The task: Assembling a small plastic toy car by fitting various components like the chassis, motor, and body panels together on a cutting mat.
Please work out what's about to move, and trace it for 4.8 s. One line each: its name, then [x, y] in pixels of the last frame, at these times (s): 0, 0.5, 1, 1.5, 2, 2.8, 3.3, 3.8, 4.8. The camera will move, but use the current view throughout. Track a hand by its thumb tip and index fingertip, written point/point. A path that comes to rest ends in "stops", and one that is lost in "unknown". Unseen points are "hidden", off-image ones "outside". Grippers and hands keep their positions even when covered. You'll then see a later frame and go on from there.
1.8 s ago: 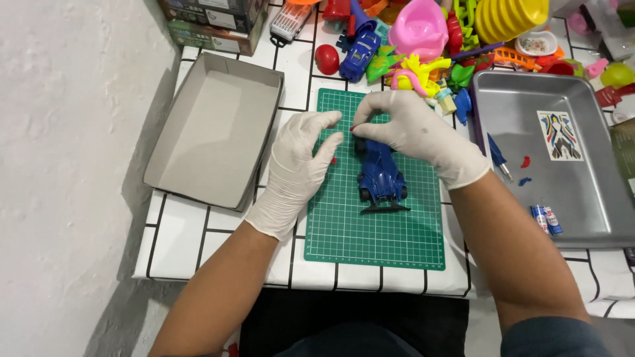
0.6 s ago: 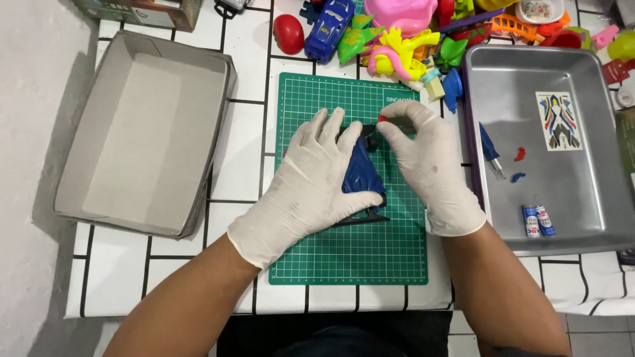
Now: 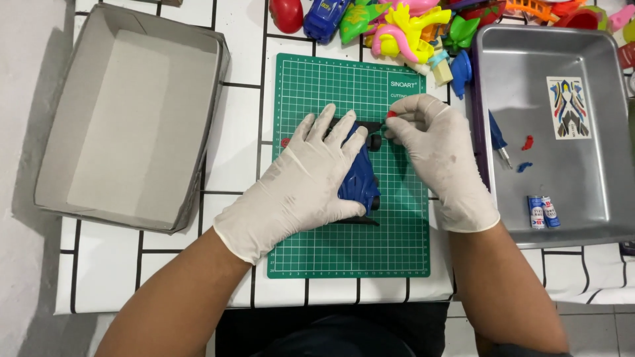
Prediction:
small red roller: [391, 115] [383, 124] [381, 126] [381, 126] [381, 126] [381, 126] [381, 126] hidden hidden
small red roller: [285, 143] [285, 143] [285, 143] [285, 143] [288, 149] [294, 158] [336, 104] [329, 118] [324, 120]
left hand: [363, 212]/[364, 130] [365, 212]/[365, 128] [363, 214]/[365, 127] [363, 214]/[367, 129] [370, 188]/[370, 114] [262, 80]/[248, 40] [325, 106]/[325, 113] [305, 92]/[309, 101] [304, 87]/[303, 86]
right hand: [390, 119]/[387, 112] [385, 126]/[379, 113] [389, 140]/[388, 134] [399, 135]/[399, 121] [407, 117]/[405, 97] [293, 160]/[296, 139] [332, 109]/[329, 101] [326, 120]/[328, 116] [323, 123]/[319, 117]

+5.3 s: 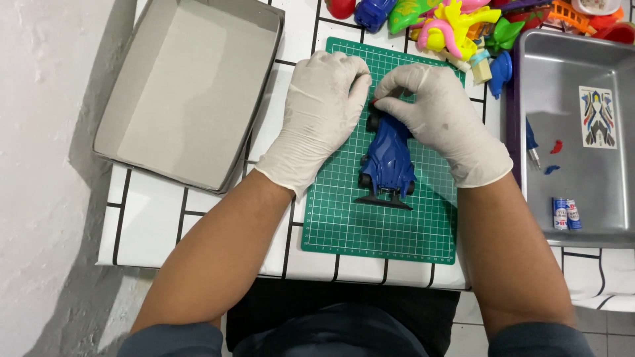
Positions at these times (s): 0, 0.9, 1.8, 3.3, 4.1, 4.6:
small red roller: [375, 102] [378, 97] [373, 106] [376, 108] [390, 99] [384, 94]
left hand: [367, 73]/[363, 85] [371, 96]/[372, 89] [386, 129]/[364, 83] [382, 138]/[366, 107] [394, 124]/[383, 102] [392, 123]/[374, 98]
right hand: [377, 102]/[379, 101] [376, 101]/[376, 88] [375, 109]/[372, 104] [381, 110]/[375, 108] [396, 103]/[388, 94] [397, 101]/[390, 91]

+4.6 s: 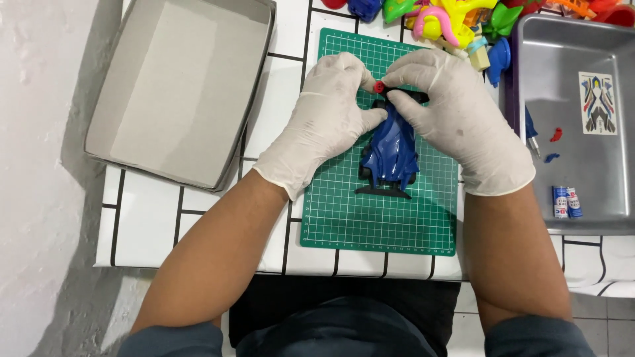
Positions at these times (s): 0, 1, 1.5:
small red roller: [379, 87] [367, 100] [367, 100]
left hand: [387, 116]/[369, 91] [342, 132]/[362, 79] [342, 99]/[360, 30]
right hand: [392, 93]/[385, 84] [434, 70]/[423, 57] [430, 70]/[420, 58]

